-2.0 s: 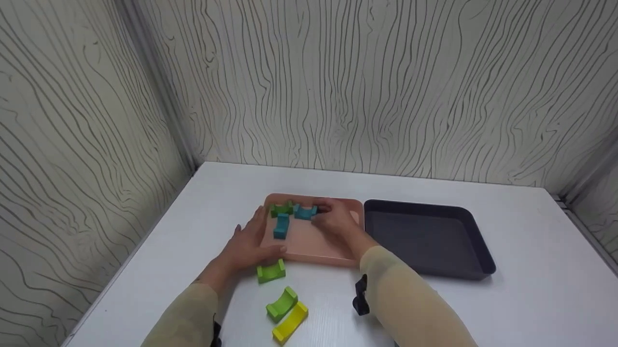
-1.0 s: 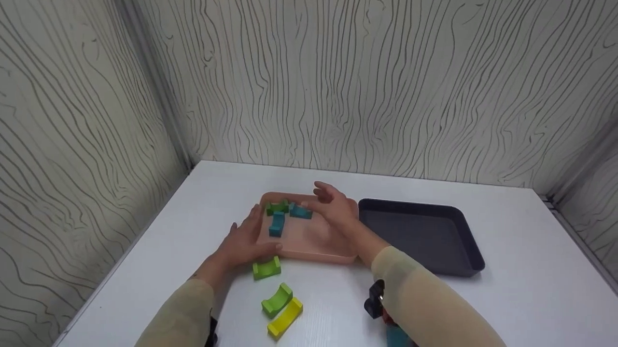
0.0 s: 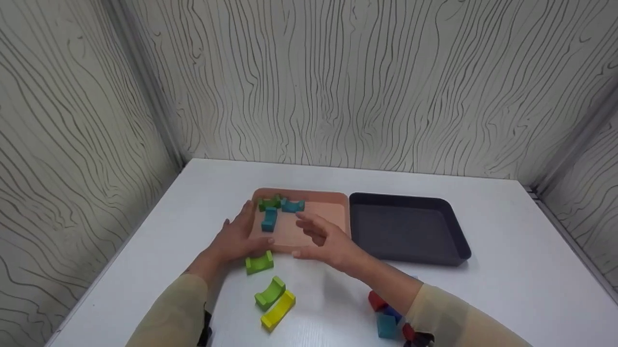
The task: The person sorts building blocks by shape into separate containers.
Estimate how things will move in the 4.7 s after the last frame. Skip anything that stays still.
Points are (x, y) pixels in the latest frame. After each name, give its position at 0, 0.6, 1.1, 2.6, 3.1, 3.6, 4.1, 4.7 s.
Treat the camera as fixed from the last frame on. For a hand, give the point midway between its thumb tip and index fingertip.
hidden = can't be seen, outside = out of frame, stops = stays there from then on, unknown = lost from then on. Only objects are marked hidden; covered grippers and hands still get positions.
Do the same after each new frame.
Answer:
right hand: (302, 239) (298, 277) (294, 299) (297, 314) (296, 315) (297, 313) (297, 309) (299, 300)

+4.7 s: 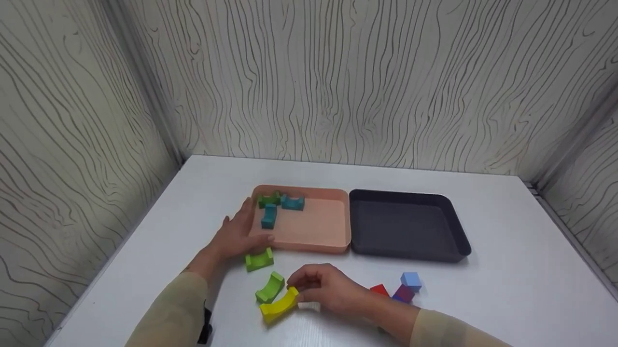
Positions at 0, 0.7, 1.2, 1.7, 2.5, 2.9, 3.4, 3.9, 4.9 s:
yellow arch block: (280, 306) (288, 273) (288, 239) (291, 201) (298, 195) (298, 205) (296, 210) (294, 216) (292, 216)
right hand: (300, 297) (309, 269) (310, 239) (314, 206) (319, 201) (318, 210) (316, 215) (316, 218) (311, 222)

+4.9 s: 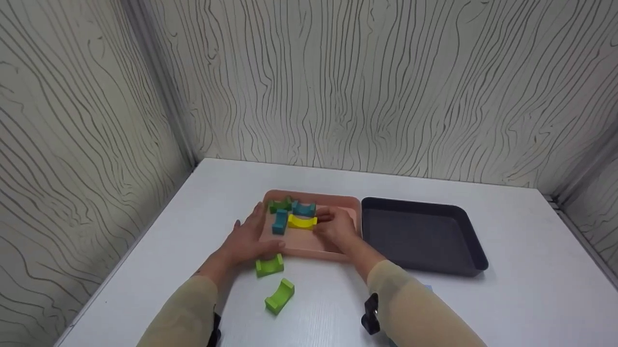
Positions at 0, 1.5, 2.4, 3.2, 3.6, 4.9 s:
right hand: (322, 229) (318, 226) (296, 269) (294, 284) (293, 287) (295, 302)

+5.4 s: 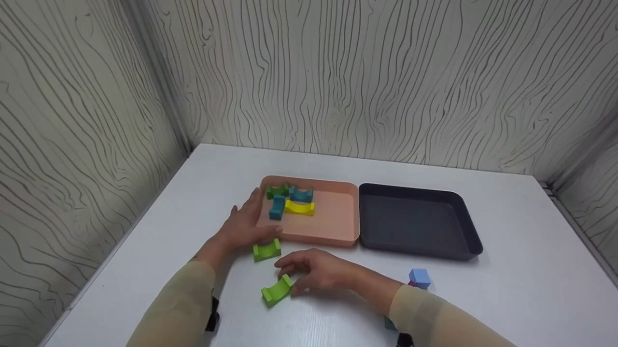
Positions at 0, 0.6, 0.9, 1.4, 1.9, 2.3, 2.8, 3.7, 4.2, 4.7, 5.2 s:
lime green arch block: (277, 291) (278, 292) (278, 291) (276, 286) (287, 271) (297, 239) (309, 205) (315, 199) (303, 214) (302, 217) (302, 220)
right hand: (292, 287) (292, 292) (293, 293) (293, 286) (302, 271) (312, 241) (323, 211) (329, 206) (313, 216) (316, 219) (317, 223)

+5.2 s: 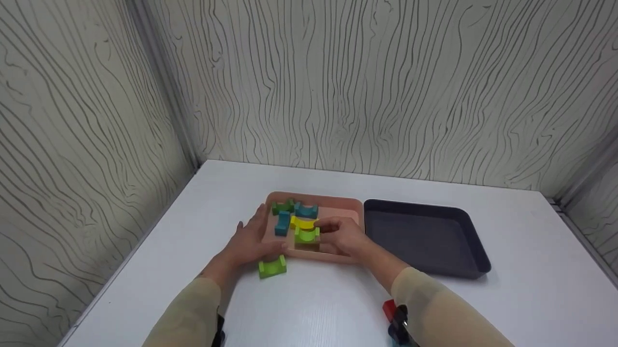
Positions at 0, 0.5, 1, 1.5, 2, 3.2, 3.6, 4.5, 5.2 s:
right hand: (322, 239) (322, 239) (322, 240) (321, 240) (323, 228) (304, 266) (295, 270) (290, 274) (284, 271)

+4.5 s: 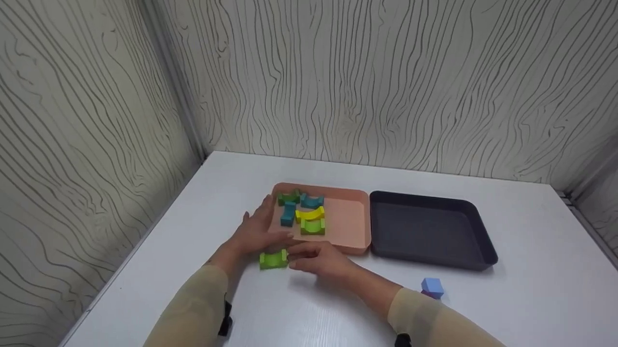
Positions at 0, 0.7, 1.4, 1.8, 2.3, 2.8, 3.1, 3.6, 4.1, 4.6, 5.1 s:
lime green arch block: (273, 259) (273, 259) (271, 261) (272, 262) (272, 270) (285, 265) (293, 251) (317, 217) (332, 202) stops
right hand: (296, 264) (291, 261) (287, 265) (287, 266) (288, 271) (302, 265) (311, 253) (333, 220) (349, 206) stops

